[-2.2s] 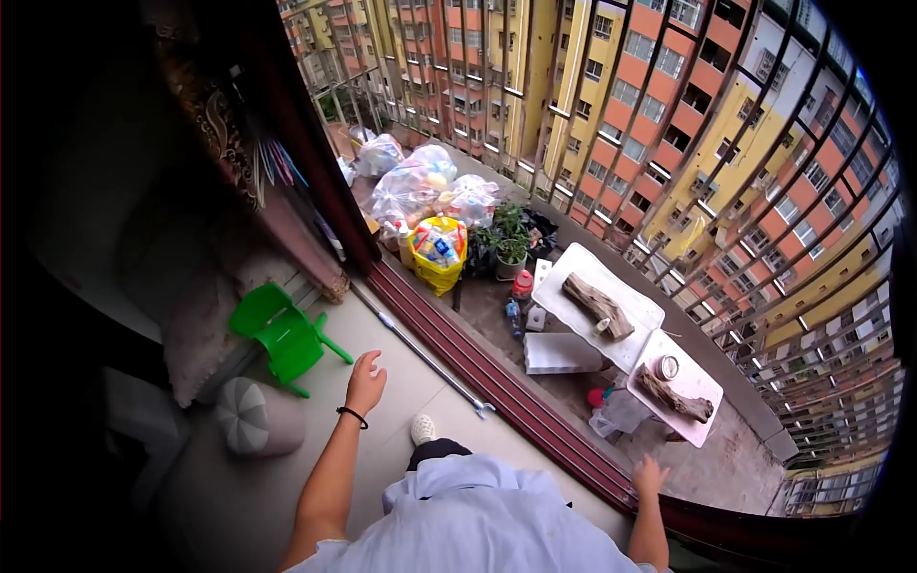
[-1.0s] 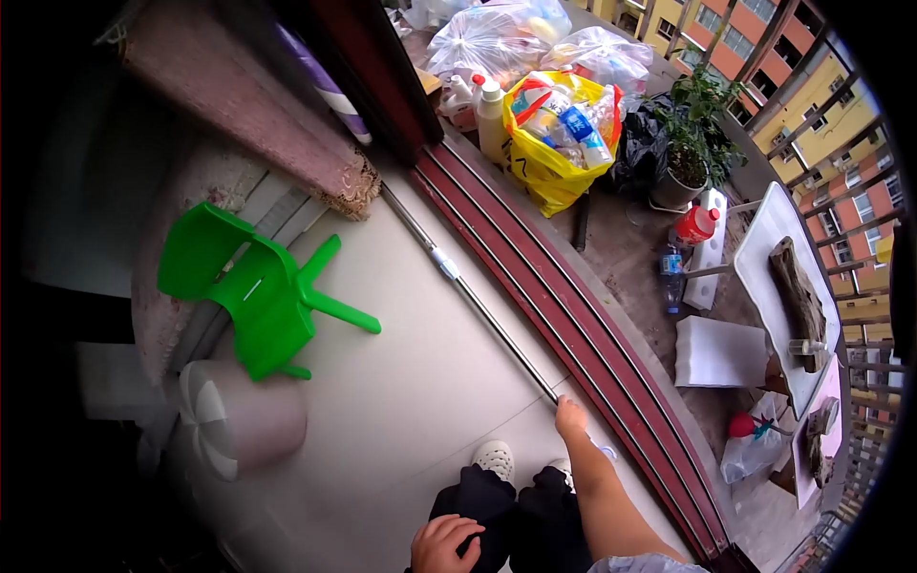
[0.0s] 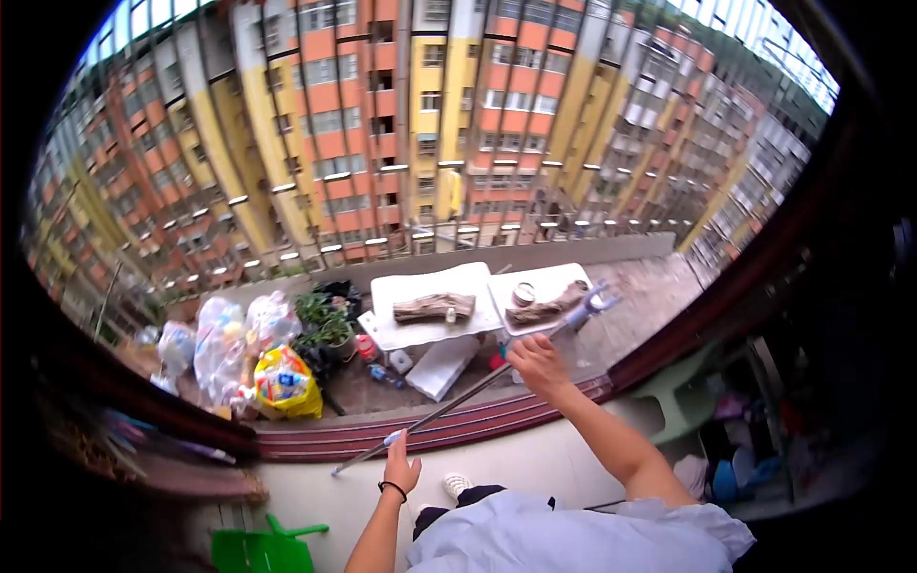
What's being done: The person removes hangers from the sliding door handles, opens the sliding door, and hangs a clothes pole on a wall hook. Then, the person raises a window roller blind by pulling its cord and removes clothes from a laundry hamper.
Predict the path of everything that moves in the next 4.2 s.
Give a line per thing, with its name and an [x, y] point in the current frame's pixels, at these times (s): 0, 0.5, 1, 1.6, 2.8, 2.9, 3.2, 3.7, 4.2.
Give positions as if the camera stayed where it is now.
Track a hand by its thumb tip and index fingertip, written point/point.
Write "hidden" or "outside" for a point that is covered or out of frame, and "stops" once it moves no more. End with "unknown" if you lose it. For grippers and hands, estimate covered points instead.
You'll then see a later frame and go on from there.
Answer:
metal clothes pole with forked tip: [430, 417] [527, 478] [654, 482] [736, 434] [841, 397] [849, 368] [867, 316] [878, 289] [869, 283]
left hand: [419, 462]/[405, 434] [489, 507]/[486, 500] [636, 516]/[639, 508] [757, 467]/[759, 456] [736, 357]/[735, 353] [740, 348]/[739, 345] [766, 326]/[765, 323] [820, 268]/[825, 260] [826, 241]/[835, 235]
right hand: [520, 363]/[518, 363] [597, 480]/[596, 486] [630, 526]/[651, 508] [660, 476]/[663, 474] [830, 390]/[829, 392] [837, 369]/[838, 371] [856, 328]/[856, 330] [870, 288]/[871, 292] [851, 270]/[851, 272]

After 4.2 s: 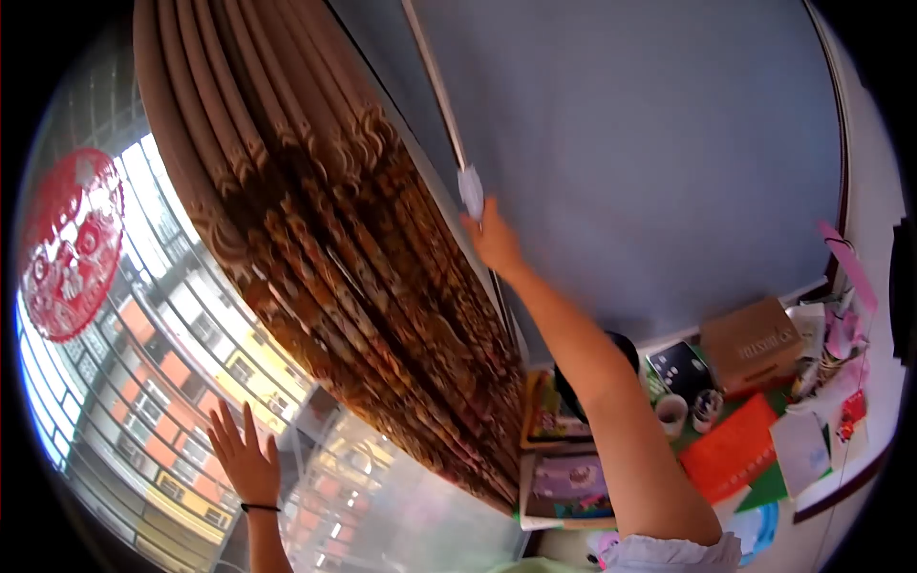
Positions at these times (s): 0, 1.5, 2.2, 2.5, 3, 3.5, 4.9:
metal clothes pole with forked tip: [468, 183] [473, 278] [441, 195] [531, 346] [420, 524] hidden hidden
left hand: [265, 439]/[242, 405] [277, 419]/[253, 389] [273, 418]/[257, 387] [270, 426]/[259, 399] outside/[391, 558] outside [794, 528]/[794, 523]
right hand: [465, 216]/[481, 209] [484, 302]/[487, 299] [416, 174]/[433, 168] [393, 115]/[417, 123] [430, 564]/[431, 543] outside unknown

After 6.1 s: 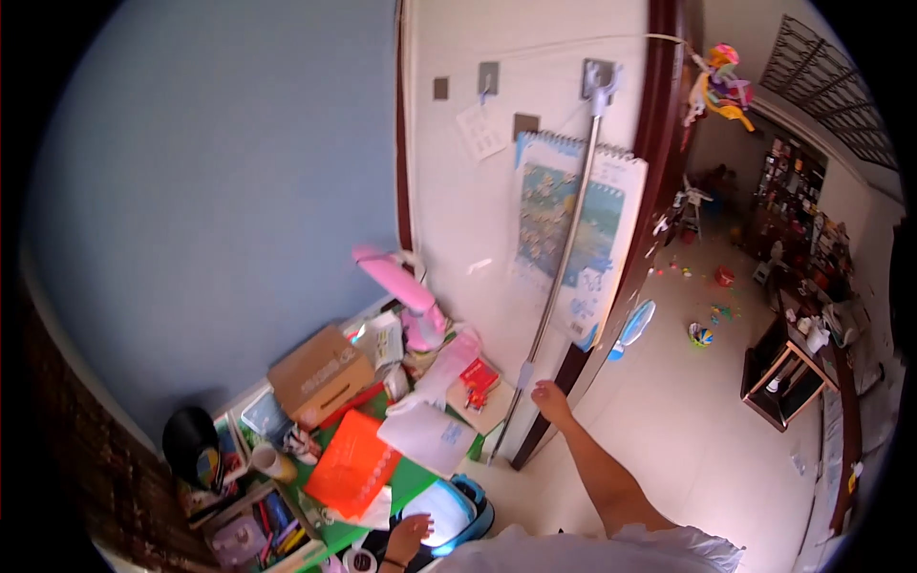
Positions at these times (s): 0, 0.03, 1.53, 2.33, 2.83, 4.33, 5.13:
blue-gray roller blind: [229, 201] [229, 201] [229, 201] [229, 201] [230, 189] [258, 71] [274, 14]
white beaded blind cord: hidden hidden hidden [468, 170] [461, 297] [404, 215] [383, 161]

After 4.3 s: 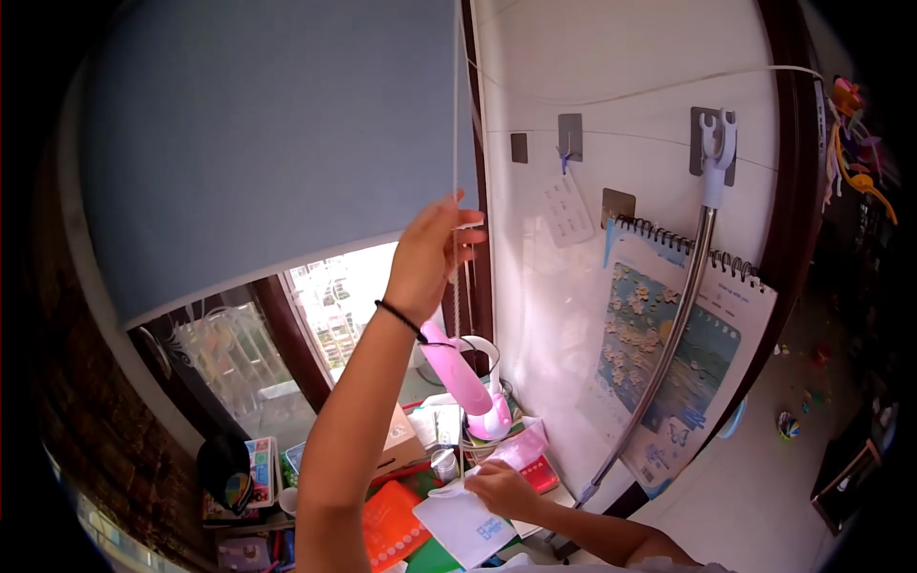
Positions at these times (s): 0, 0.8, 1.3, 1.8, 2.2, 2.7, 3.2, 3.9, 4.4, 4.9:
blue-gray roller blind: [279, 136] [273, 77] [284, 55] [279, 57] [273, 60] [253, 51] [219, 4] outside outside hidden
white beaded blind cord: [458, 315] [420, 255] [418, 219] [481, 217] [519, 218] [536, 230] [476, 281] [539, 263] [510, 281] [533, 279]
left hand: [449, 206]/[465, 204] [418, 442]/[423, 451] [417, 503]/[419, 499] unknown
right hand: [474, 485]/[470, 482] [503, 111]/[498, 99] [519, 117]/[519, 109] unknown

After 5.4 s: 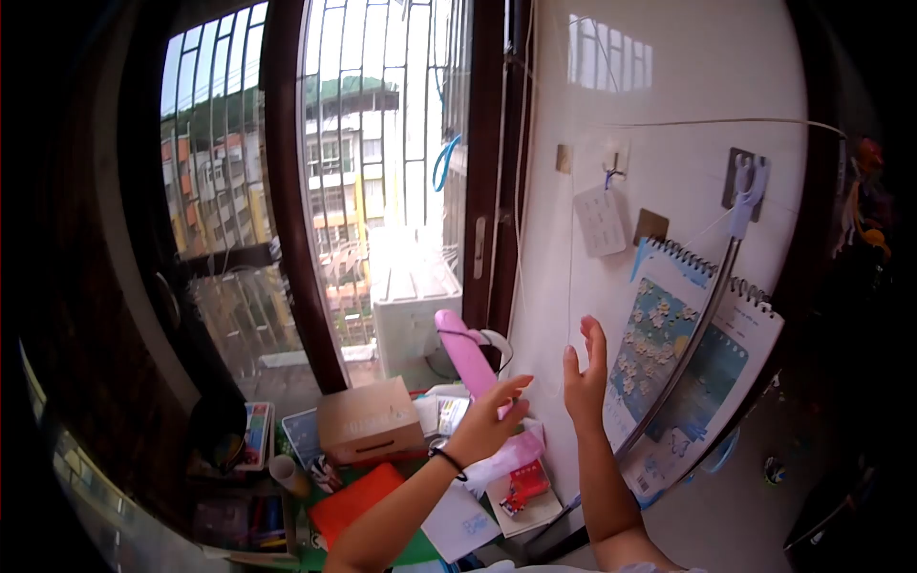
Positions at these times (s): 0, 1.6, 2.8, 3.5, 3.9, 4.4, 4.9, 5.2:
right hand: [576, 348]/[588, 321] [553, 547]/outside unknown

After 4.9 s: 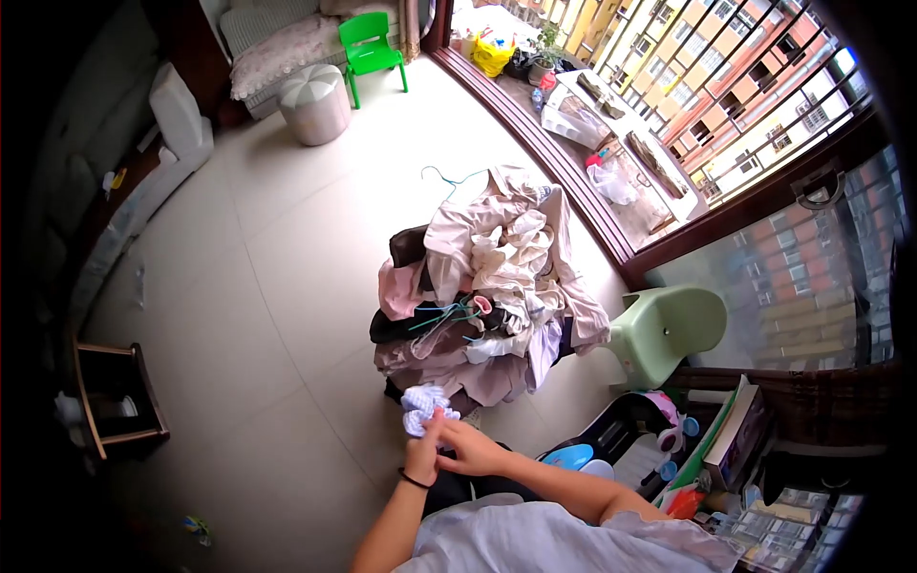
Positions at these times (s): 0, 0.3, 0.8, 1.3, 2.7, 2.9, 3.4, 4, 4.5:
lavender striped scrunchie: [426, 408] [421, 412] [442, 413] [446, 406] [440, 385] [444, 393] [433, 408] stops
small white sock: [516, 324] [516, 324] [519, 307] [546, 309] [454, 416] [461, 426] [450, 440] [467, 438] [462, 443]
small pink sock: [481, 305] [481, 305] [481, 305] [481, 305] [481, 305] [481, 303] [566, 300] [472, 421] [469, 426]
left hand: [436, 418]/[441, 410] [421, 417]/[422, 414] [440, 420]/[441, 415] [444, 413]/[446, 409] [426, 382]/[433, 395] [433, 390]/[439, 401] [424, 407]/[427, 413] [459, 412]/[453, 403] [453, 417]/[447, 410]
right hand: [437, 451]/[427, 432] [512, 340]/[510, 316] [530, 296]/[528, 304] [551, 302]/[559, 305] [501, 344]/[501, 334] [484, 315]/[486, 293] [578, 294]/[567, 294] [495, 319]/[495, 300] [503, 324]/[503, 302]

